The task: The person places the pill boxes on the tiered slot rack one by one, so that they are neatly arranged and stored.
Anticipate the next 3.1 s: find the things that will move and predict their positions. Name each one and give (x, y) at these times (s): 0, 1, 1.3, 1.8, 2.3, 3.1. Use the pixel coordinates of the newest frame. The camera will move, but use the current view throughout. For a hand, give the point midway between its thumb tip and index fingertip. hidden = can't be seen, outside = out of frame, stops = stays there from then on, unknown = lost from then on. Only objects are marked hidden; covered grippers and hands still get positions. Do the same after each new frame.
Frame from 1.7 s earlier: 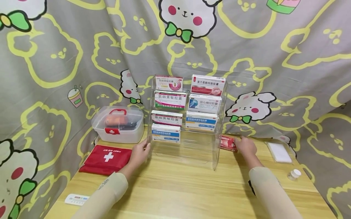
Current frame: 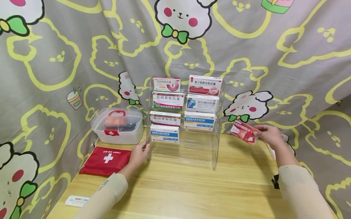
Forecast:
red pill box: (244, 131) (240, 113) (223, 118) (203, 125) (196, 133) hidden
right hand: (255, 131) (254, 110) (234, 114) (214, 122) (205, 130) unknown

